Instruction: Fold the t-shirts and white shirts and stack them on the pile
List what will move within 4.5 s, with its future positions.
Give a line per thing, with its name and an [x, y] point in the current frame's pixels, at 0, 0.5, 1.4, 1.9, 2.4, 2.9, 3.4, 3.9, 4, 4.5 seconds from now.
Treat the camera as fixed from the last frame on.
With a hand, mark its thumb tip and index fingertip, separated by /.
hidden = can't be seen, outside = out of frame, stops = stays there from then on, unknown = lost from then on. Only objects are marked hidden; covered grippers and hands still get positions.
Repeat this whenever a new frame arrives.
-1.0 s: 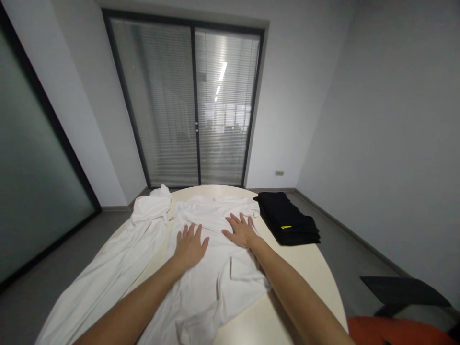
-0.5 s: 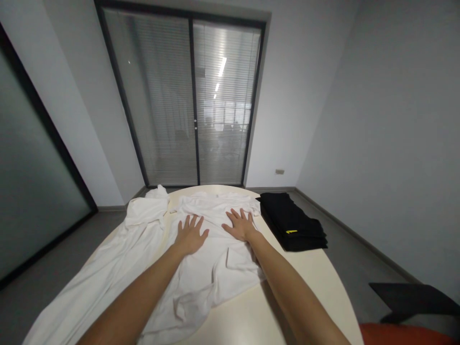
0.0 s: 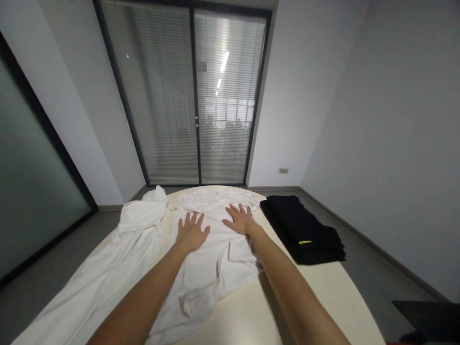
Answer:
white t-shirt: [213, 244] [213, 238] [212, 246] [216, 252] [219, 251] [218, 252] [219, 253] [219, 253] [219, 253] [220, 259]
left hand: [208, 226]/[203, 214] [207, 222]/[204, 211] [189, 285]/[197, 263] [186, 314]/[197, 276] [190, 314]/[192, 313] [194, 318]/[190, 323] [193, 310]/[189, 318] [193, 324]/[197, 322] [193, 318]/[196, 320] [198, 332]/[197, 331]
right hand: [222, 221]/[226, 208] [225, 214]/[227, 205] [252, 254]/[251, 255] [280, 307]/[270, 290] [278, 302]/[274, 296] [263, 343]/[255, 313] [263, 299]/[262, 301] [261, 331]/[254, 309] [262, 320]/[259, 309] outside/[252, 324]

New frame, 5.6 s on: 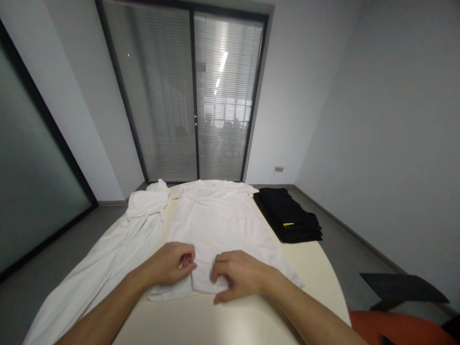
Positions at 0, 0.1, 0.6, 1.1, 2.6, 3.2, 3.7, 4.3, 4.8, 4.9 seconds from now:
white t-shirt: [215, 229] [215, 228] [214, 228] [215, 229] [215, 232] [214, 233] [215, 233] [212, 243] [213, 249] [214, 250]
left hand: [192, 262]/[187, 263] [193, 271]/[186, 271] [189, 279]/[192, 283] [193, 281]/[195, 275] [196, 262]/[189, 268] [190, 245]/[185, 229] [196, 269]/[198, 237] [187, 240]/[182, 228] [195, 253]/[188, 232] [194, 255]/[188, 233]
right hand: [219, 300]/[215, 283] [221, 290]/[218, 284] [233, 270]/[229, 269] [230, 262]/[224, 263] [222, 306]/[212, 286] [227, 296]/[217, 295] [222, 311]/[201, 269] outside/[204, 275] [244, 284]/[233, 254] [252, 277]/[241, 252]

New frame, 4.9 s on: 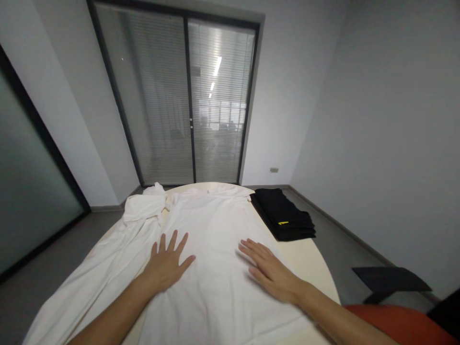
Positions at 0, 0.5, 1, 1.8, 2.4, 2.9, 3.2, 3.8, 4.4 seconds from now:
left hand: [193, 256]/[186, 235] [202, 260]/[199, 236] [205, 286]/[211, 248] [203, 290]/[211, 250] [196, 258]/[206, 241] [181, 232]/[185, 226] [178, 232]/[180, 224] [170, 212]/[170, 209] [159, 207]/[146, 206]
right hand: [250, 274]/[238, 251] [242, 251]/[237, 238] [239, 253]/[240, 240] [208, 234]/[211, 219] [207, 242]/[208, 240] outside [174, 333]/[166, 314] [209, 226]/[207, 226] [208, 224]/[205, 225]

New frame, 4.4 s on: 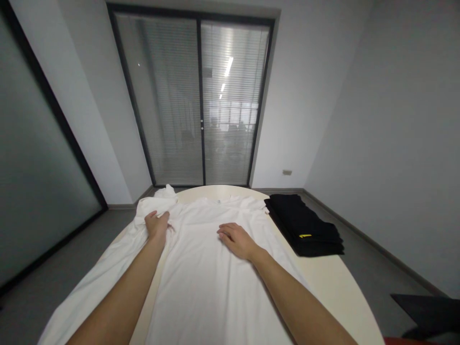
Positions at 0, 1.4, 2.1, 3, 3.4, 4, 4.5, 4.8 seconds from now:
left hand: [169, 212]/[156, 210] [176, 206]/[170, 195] [193, 226]/[194, 218] [191, 223]/[185, 229] [191, 225]/[190, 219] [205, 233]/[204, 219] [206, 239]/[201, 225] [208, 235]/[203, 220]
right hand: [220, 235]/[216, 235] [208, 262]/[201, 243] [210, 255]/[204, 239] [216, 248]/[213, 234] [215, 249]/[211, 233] [214, 250]/[213, 234] [214, 259]/[212, 241] [223, 240]/[220, 232]

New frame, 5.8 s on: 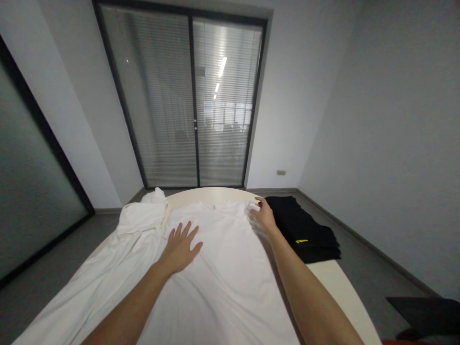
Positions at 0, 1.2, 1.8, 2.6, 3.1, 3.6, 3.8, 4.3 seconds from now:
right hand: [253, 211]/[255, 199] [254, 212]/[259, 211] [248, 216]/[253, 211] [262, 206]/[264, 194] [251, 209]/[253, 194] [252, 217]/[250, 211] [259, 214]/[255, 207] [251, 211]/[249, 205]

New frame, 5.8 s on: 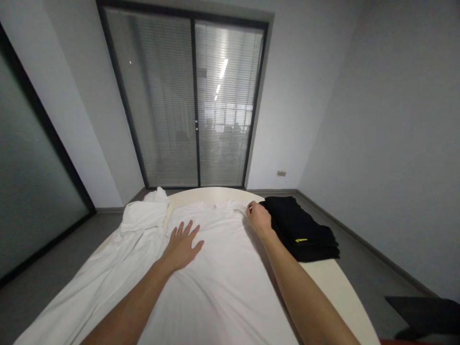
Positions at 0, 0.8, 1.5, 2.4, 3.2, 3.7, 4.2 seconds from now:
right hand: [248, 209]/[248, 209] [237, 215]/[241, 210] [237, 217]/[241, 211] [234, 215]/[238, 213] [225, 208]/[227, 203] [196, 229]/[197, 220] [197, 228]/[196, 221]

